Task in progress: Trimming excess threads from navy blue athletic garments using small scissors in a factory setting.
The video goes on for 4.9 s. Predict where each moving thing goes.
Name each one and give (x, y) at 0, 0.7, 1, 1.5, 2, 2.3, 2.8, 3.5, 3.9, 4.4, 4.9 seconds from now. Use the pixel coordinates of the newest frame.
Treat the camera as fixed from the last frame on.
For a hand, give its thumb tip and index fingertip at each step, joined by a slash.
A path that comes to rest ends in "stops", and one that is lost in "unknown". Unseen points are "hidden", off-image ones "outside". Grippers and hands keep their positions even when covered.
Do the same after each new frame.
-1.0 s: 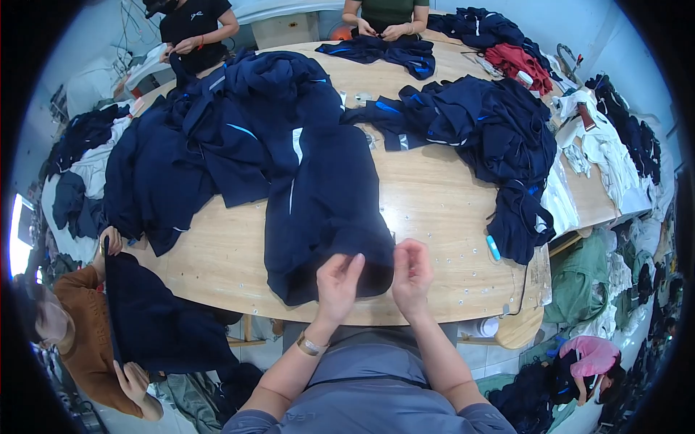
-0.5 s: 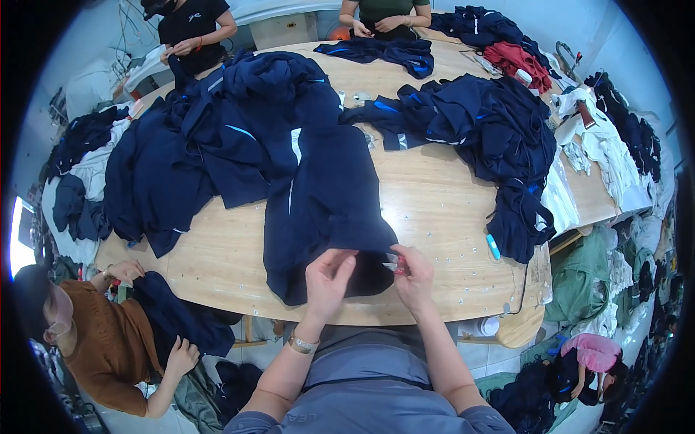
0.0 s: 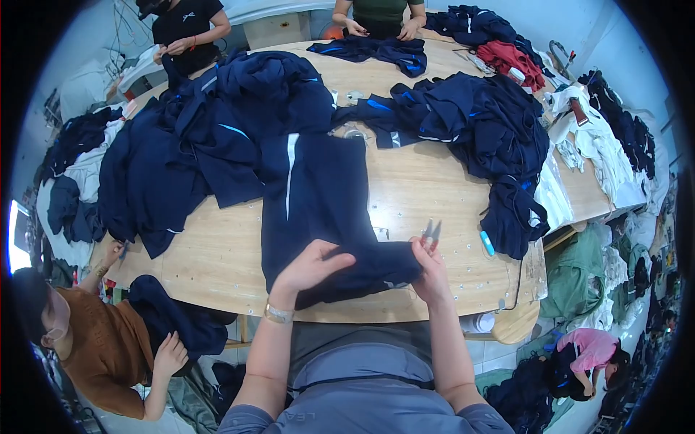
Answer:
red-handled thread snips: (429, 240) (410, 248) (410, 259) (375, 297) (399, 260) (392, 262) (397, 257) (371, 303) (388, 262) (390, 261) (409, 243)
left hand: (352, 259)/(347, 264) (342, 241)/(361, 249) (336, 241)/(350, 242) (356, 248)/(359, 253) (340, 244)/(358, 241) (340, 244)/(357, 244) (345, 247)/(357, 244) (337, 238)/(356, 241) (337, 243)/(356, 241) (345, 246)/(359, 248) (344, 243)/(363, 242)
right hand: (414, 246)/(405, 245) (403, 250)/(389, 247) (400, 247)/(400, 248) (362, 299)/(366, 288) (389, 262)/(402, 263) (380, 268)/(398, 265) (383, 262)/(401, 261) (356, 313)/(365, 301) (376, 269)/(393, 264) (373, 271)/(395, 263) (389, 250)/(402, 251)

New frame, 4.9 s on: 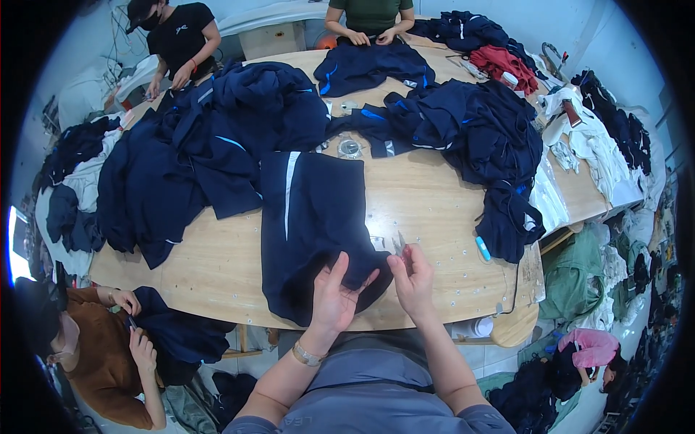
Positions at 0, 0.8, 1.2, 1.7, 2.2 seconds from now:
red-handled thread snips: (403, 251) (404, 288) (386, 263) (378, 265) (382, 268)
right hand: (382, 259)/(396, 259) (384, 299)/(383, 298) (374, 270)/(390, 268) (368, 273)/(388, 269) (369, 277)/(390, 274)

